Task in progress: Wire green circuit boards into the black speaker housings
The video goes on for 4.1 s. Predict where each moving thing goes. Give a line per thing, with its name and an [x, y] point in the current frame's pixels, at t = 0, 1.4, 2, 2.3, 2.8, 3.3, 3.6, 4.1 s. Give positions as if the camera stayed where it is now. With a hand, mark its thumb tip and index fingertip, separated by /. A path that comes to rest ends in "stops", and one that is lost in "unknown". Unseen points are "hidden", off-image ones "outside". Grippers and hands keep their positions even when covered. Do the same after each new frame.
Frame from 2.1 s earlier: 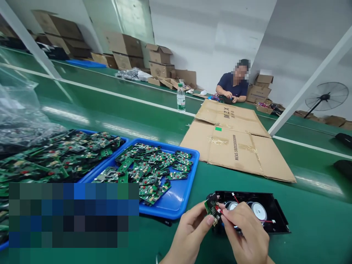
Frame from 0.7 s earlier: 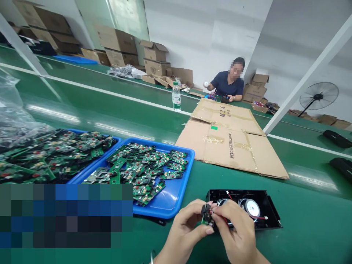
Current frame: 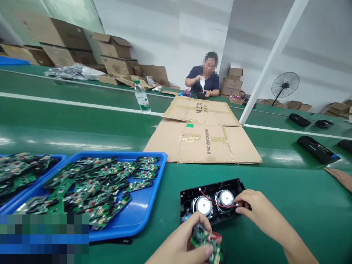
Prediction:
green circuit board: [207, 242] [207, 208] [205, 206] [203, 198] [201, 196] [208, 200] [209, 200] [209, 203]
left hand: [217, 240]/[212, 228] [201, 210]/[212, 210] [195, 213]/[207, 209] [198, 203]/[205, 199] [197, 200]/[203, 197] [202, 203]/[209, 202] [204, 204]/[213, 203] [204, 206]/[213, 205]
right hand: [237, 207]/[235, 208] [211, 206]/[209, 206] [209, 209]/[205, 206] [219, 191]/[219, 189] [213, 205]/[210, 210] [213, 203]/[212, 209] [214, 204]/[212, 210] [214, 204]/[210, 204]

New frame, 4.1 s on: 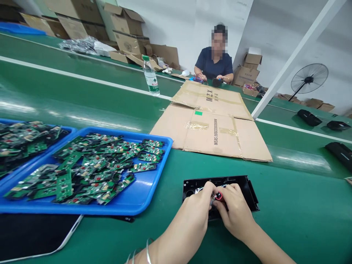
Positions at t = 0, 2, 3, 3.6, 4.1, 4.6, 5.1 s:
green circuit board: hidden hidden [133, 137] [153, 151] [171, 166] [175, 176] [179, 176]
black speaker housing: hidden [205, 106] [198, 152] [227, 196] [226, 202] stops
left hand: [208, 200]/[218, 200] [122, 157]/[130, 149] [123, 140]/[134, 130] [154, 159]/[162, 143] [172, 183]/[178, 161] [168, 181]/[184, 161] [180, 183]/[183, 156]
right hand: [218, 199]/[214, 198] [240, 152]/[240, 146] [216, 148]/[207, 151] [205, 199]/[208, 191] [187, 180]/[183, 177] [194, 174]/[190, 179] [192, 177]/[190, 183]

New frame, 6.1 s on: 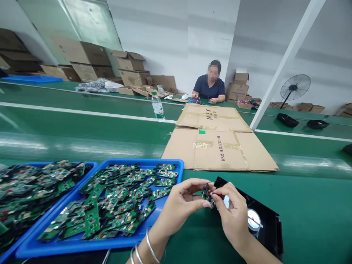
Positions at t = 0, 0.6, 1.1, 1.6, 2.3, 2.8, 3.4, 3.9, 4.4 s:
green circuit board: [208, 195] [207, 198] [208, 200] [227, 203] [230, 207] [231, 209] [232, 209] [229, 207] [222, 199]
left hand: [213, 204]/[209, 184] [211, 208]/[212, 192] [210, 201]/[211, 191] [228, 206]/[228, 197] [229, 209]/[231, 200] [231, 214]/[237, 205] [227, 212]/[237, 205] [224, 205]/[228, 192] [222, 202]/[223, 192]
right hand: [216, 194]/[213, 198] [215, 195]/[210, 202] [245, 202]/[242, 203] [247, 206]/[242, 206] [240, 213]/[237, 217] [241, 212]/[239, 219] [237, 213]/[233, 213] [233, 213]/[231, 196] [244, 205]/[239, 201]

